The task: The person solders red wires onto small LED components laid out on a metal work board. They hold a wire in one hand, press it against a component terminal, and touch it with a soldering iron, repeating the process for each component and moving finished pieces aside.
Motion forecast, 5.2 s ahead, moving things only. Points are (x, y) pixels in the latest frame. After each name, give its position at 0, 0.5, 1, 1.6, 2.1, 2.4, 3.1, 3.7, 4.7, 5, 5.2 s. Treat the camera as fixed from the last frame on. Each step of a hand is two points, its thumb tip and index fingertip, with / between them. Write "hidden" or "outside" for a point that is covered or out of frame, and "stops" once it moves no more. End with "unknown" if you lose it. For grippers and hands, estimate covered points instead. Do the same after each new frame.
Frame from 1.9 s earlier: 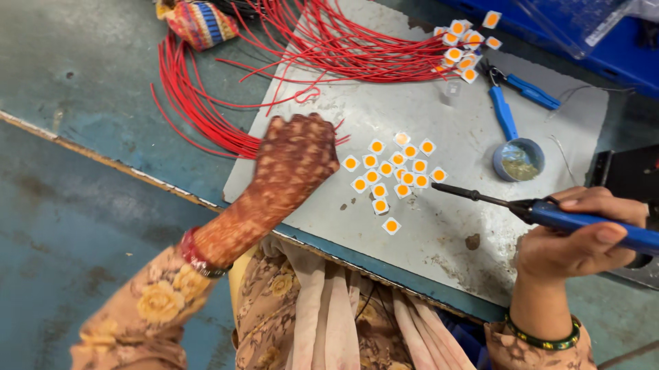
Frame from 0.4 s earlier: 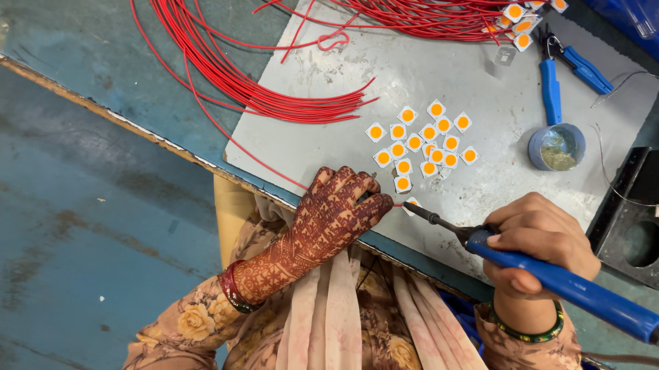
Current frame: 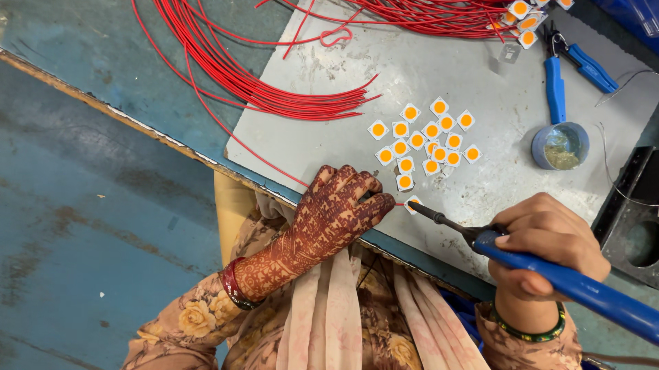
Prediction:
blue soldering iron: (507, 250) (506, 249) (501, 250) (491, 260) (544, 244) (556, 229) (545, 218) (546, 218) (540, 218) (525, 218) (516, 214)
left hand: (380, 212)/(387, 202) (382, 211)/(388, 203) (384, 211)/(388, 201) (386, 208)/(391, 199) (386, 209)/(389, 199) (370, 180)/(372, 155) (382, 188)/(383, 155) (383, 185)/(390, 163) (354, 176)/(356, 160) (361, 186)/(372, 168) (372, 188)/(376, 176)
right hand: (532, 280)/(520, 232) (532, 278)/(519, 232) (516, 274)/(511, 233) (494, 287)/(492, 239) (605, 289)/(589, 241) (634, 276)/(596, 229) (603, 261)/(591, 219) (609, 260)/(587, 214) (593, 255)/(578, 211) (575, 260)/(580, 215) (552, 250)/(545, 198)

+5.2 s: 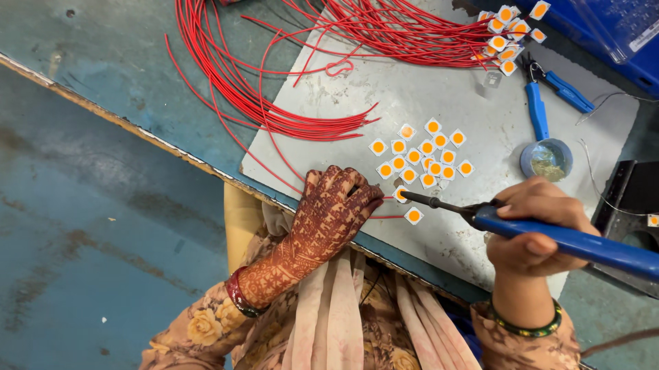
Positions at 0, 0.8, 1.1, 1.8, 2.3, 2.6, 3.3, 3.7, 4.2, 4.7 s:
blue soldering iron: (510, 223) (491, 224) (488, 224) (462, 235) (551, 220) (578, 214) (575, 213) (572, 216) (570, 217) (555, 211)
square white LED with orange center: (402, 194) (402, 194) (402, 194) (402, 194) (402, 194) (403, 197) (436, 231) stops
thin red wire: hidden hidden hidden hidden hidden hidden hidden (258, 123) (268, 126) (281, 137)
left hand: (374, 204)/(378, 193) (378, 206)/(384, 194) (378, 206)/(383, 194) (383, 207)/(385, 198) (383, 204)/(382, 196) (379, 206)/(382, 194) (346, 166)/(356, 144) (333, 128)/(332, 120) (357, 170)/(362, 157) (380, 188)/(392, 171)
right hand: (544, 254)/(537, 208) (504, 240)/(500, 203) (499, 241)/(498, 204) (442, 243)/(455, 217) (616, 252)/(596, 215) outside/(614, 218) (644, 247)/(599, 225) (655, 252)/(606, 227) (652, 247)/(614, 227) (630, 246)/(603, 212)

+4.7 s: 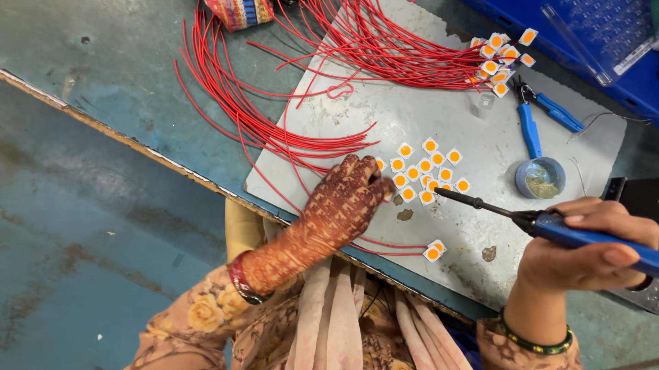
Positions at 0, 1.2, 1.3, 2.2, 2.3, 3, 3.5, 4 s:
blue soldering iron: (551, 226) (535, 229) (521, 229) (467, 229) (468, 229) (471, 232) (472, 231) (469, 223)
left hand: (380, 203)/(391, 187) (364, 212)/(374, 197) (365, 214)/(372, 200) (370, 215)/(370, 203) (370, 216)/(370, 203) (372, 220)/(371, 203) (371, 216)/(371, 202) (371, 213)/(372, 198)
right hand: (624, 261)/(597, 227) (612, 263)/(582, 222) (582, 269)/(574, 226) (464, 246)/(461, 206) (469, 246)/(467, 208) (473, 249)/(471, 209) (474, 247)/(474, 208) (471, 236)/(474, 198)

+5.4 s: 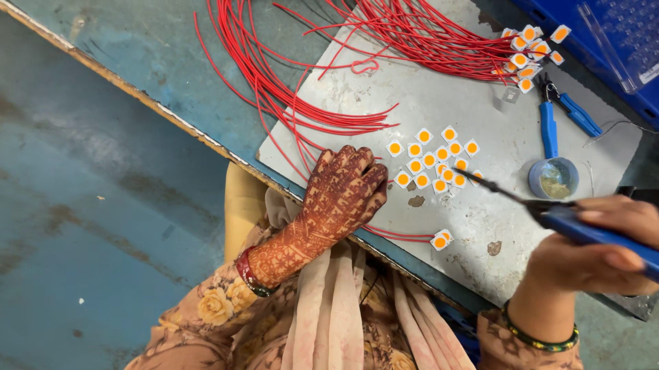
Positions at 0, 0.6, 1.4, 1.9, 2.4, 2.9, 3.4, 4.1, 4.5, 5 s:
blue soldering iron: (561, 218) (607, 218) (545, 229) (540, 226) (504, 214) (497, 212) (481, 218) (606, 224) (598, 229) (601, 230)
square white LED with orange center: (403, 179) (433, 227) (456, 196) (456, 196) (456, 196) (456, 196) (456, 196) (456, 196) (451, 227) (482, 244)
square white LED with orange center: (421, 181) (421, 181) (421, 181) (421, 181) (421, 181) (421, 181) (421, 181) (423, 182) (432, 220) (445, 238)
thin red wire: hidden hidden (303, 142) (305, 138) (304, 140) (305, 142) (307, 142) (307, 139) (319, 170) (318, 174)
left hand: (380, 194)/(379, 177) (361, 177)/(366, 155) (384, 187)/(393, 171) (385, 187)/(392, 177) (385, 191)/(395, 178) (388, 192)/(394, 178) (392, 187)/(400, 176) (391, 188)/(399, 176) (385, 234)/(400, 216) (407, 202)/(422, 188)
right hand: (625, 266)/(606, 226) (638, 262)/(623, 227) (580, 258)/(582, 224) (573, 250)/(570, 217) (493, 220)/(516, 194) (487, 215)/(507, 190) (461, 211)/(476, 202) outside/(650, 231) outside/(630, 239) outside/(630, 239)

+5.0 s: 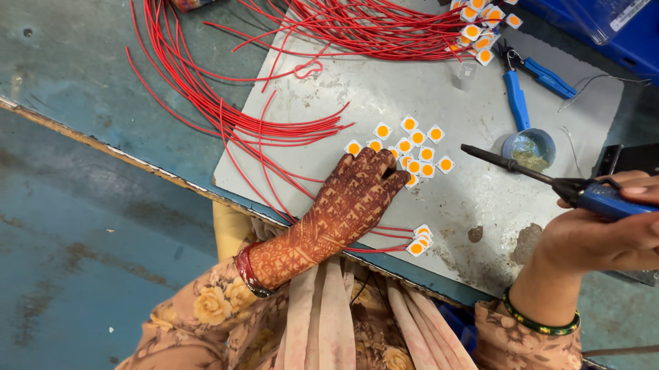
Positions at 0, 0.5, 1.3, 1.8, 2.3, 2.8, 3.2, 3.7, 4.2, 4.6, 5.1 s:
blue soldering iron: (592, 195) (587, 198) (566, 199) (491, 223) (482, 222) (463, 227) (523, 211) (579, 191) (566, 197) (567, 193) (562, 197)
square white LED with orange center: (411, 180) (397, 197) (398, 195) (398, 195) (398, 195) (398, 195) (398, 195) (405, 201) (406, 217) stops
square white LED with orange center: (353, 148) (353, 148) (353, 148) (353, 148) (353, 148) (353, 148) (353, 148) (353, 148) (353, 148) (353, 148) (351, 179)
thin red wire: hidden hidden (264, 153) (285, 163) (288, 162) (292, 162) (295, 160) (296, 168) (315, 188) (315, 188) hidden
left hand: (388, 196)/(401, 179) (388, 202)/(396, 182) (354, 187)/(349, 175) (365, 200)/(378, 186) (368, 200)/(381, 188) (372, 200)/(384, 184) (376, 198)/(388, 180) (374, 212)/(389, 194) (319, 141)/(318, 126) (330, 135)/(328, 117) (342, 177)/(362, 165)
right hand: outside/(626, 200) (654, 225)/(616, 199) (641, 227)/(604, 201) (500, 243)/(501, 197) (480, 237)/(486, 200) (440, 219)/(458, 208) (547, 218)/(553, 193) (635, 219)/(608, 196) (619, 227)/(589, 201) (619, 225)/(589, 198) (616, 222)/(587, 201)

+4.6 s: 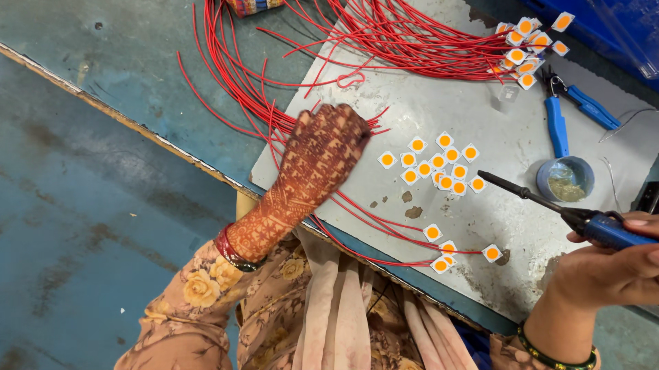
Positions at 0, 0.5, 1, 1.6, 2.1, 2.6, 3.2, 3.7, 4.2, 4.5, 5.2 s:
blue soldering iron: (599, 226) (595, 230) (593, 226) (587, 226) (540, 233) (508, 234) (502, 232) (501, 230) (490, 226) (476, 235) (611, 222)
square white LED with orange center: (387, 160) (381, 189) (413, 203) stops
thin red wire: hidden hidden hidden (270, 116) (303, 137) (308, 138) stops
left hand: (360, 144)/(360, 127) (368, 186)/(389, 177) (407, 201)/(412, 187) (347, 124)/(347, 117) (390, 203)/(392, 191) (393, 199)/(394, 193) (396, 200)/(396, 192) stops
right hand: (656, 265)/(623, 234) (654, 261)/(622, 236) (652, 260)/(620, 234) (641, 260)/(609, 231) (590, 265)/(585, 226) (514, 251)/(525, 213) (504, 244)/(520, 212) (504, 238)/(516, 209) (474, 219)/(494, 202) (458, 226)/(479, 212) outside/(647, 232)

